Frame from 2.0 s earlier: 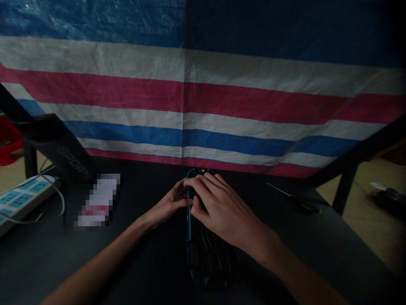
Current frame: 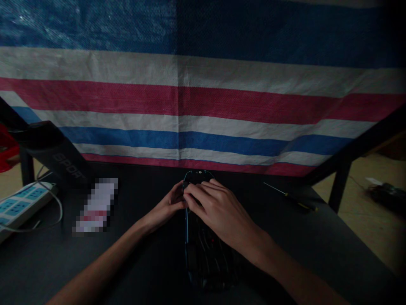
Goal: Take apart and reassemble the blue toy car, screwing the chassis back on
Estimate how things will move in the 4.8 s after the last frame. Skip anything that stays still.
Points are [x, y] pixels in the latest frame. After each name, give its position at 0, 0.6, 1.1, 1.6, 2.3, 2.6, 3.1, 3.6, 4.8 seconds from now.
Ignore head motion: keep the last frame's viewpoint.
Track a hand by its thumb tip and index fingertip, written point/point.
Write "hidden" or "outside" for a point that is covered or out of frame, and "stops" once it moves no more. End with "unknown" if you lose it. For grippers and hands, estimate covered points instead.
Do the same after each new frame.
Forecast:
left hand: [189, 204]/[189, 181] [191, 204]/[194, 194] [191, 203]/[192, 185] [191, 204]/[191, 183] [190, 204]/[191, 186] [191, 204]/[193, 185] stops
right hand: [188, 198]/[186, 202] [189, 199]/[188, 201] [189, 200]/[188, 200] [191, 202]/[187, 200] [190, 204]/[189, 202] [191, 203]/[190, 203] [191, 203]/[190, 203] [195, 200]/[188, 192] [194, 199]/[188, 193]

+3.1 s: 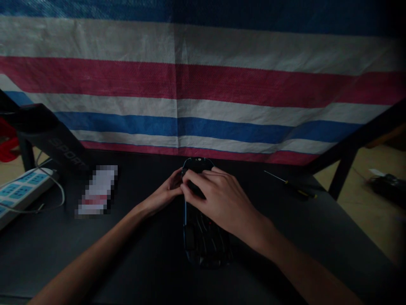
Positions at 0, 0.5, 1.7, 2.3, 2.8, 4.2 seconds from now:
small black-handled screwdriver: [195, 190] [199, 182] [195, 182] stops
right hand: [188, 187]/[187, 187] [192, 183]/[186, 176] [191, 183]/[185, 177] [192, 186]/[186, 184] stops

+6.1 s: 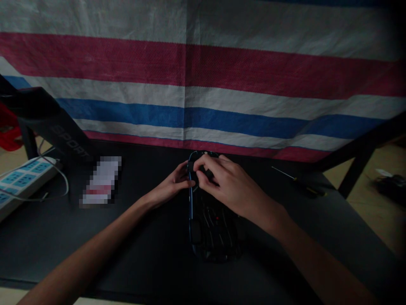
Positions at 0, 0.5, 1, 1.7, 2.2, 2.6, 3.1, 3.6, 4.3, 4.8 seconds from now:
small black-handled screwdriver: [204, 176] [204, 177] [204, 177] [205, 179] [205, 179] [205, 176] [203, 176] [204, 178] [205, 178] [205, 184]
right hand: [199, 176]/[194, 173] [198, 177]/[193, 175] [196, 178]/[195, 179] [197, 179]/[192, 178] [198, 177]/[194, 179] [201, 175]/[195, 175] [198, 176]/[193, 175] [198, 177]/[192, 176] [199, 176]/[193, 176] [196, 184]/[191, 183]

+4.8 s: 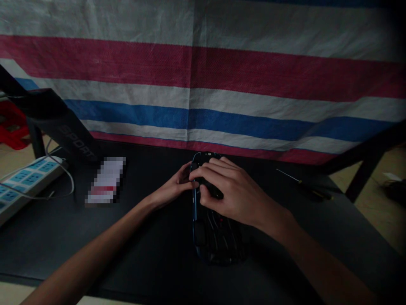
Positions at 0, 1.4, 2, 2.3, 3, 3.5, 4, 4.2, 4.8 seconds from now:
small black-handled screwdriver: [209, 186] [210, 175] [210, 176] [208, 179] stops
right hand: [200, 186]/[195, 185] [207, 177]/[199, 174] [206, 178]/[200, 175] [202, 180]/[197, 179] [203, 180]/[195, 178] [201, 178]/[195, 178] [200, 180]/[195, 178] [200, 181]/[195, 181] [203, 181]/[194, 177]

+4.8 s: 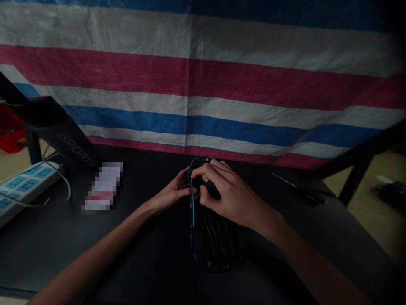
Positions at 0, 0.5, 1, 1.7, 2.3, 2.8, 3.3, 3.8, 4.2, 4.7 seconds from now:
small black-handled screwdriver: [209, 187] [210, 188] [209, 193] [207, 188] [207, 189] [206, 185] [201, 192] [204, 188] [203, 192] [203, 187]
right hand: [201, 187]/[193, 183] [208, 191]/[198, 184] [211, 195]/[200, 195] [203, 193]/[196, 185] [208, 192]/[195, 192] [212, 190]/[199, 186] [188, 185]/[180, 190] [202, 188]/[191, 187] [201, 190]/[194, 200] [211, 192]/[200, 194]

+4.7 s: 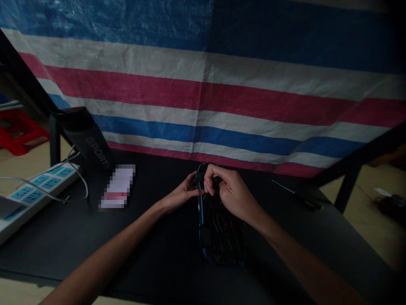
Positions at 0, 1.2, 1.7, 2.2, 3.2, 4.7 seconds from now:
small black-handled screwdriver: [214, 186] [215, 185] [216, 181] [224, 172] [250, 189] [247, 207]
left hand: [206, 193]/[206, 175] [205, 194]/[205, 172] [205, 193]/[205, 172] [205, 191]/[201, 168] [202, 177]/[197, 165] [207, 193]/[206, 174]
right hand: [220, 191]/[212, 191] [217, 189]/[210, 186] [222, 191]/[212, 181] [229, 176]/[230, 161] [242, 180]/[236, 177] [201, 173]/[212, 160]

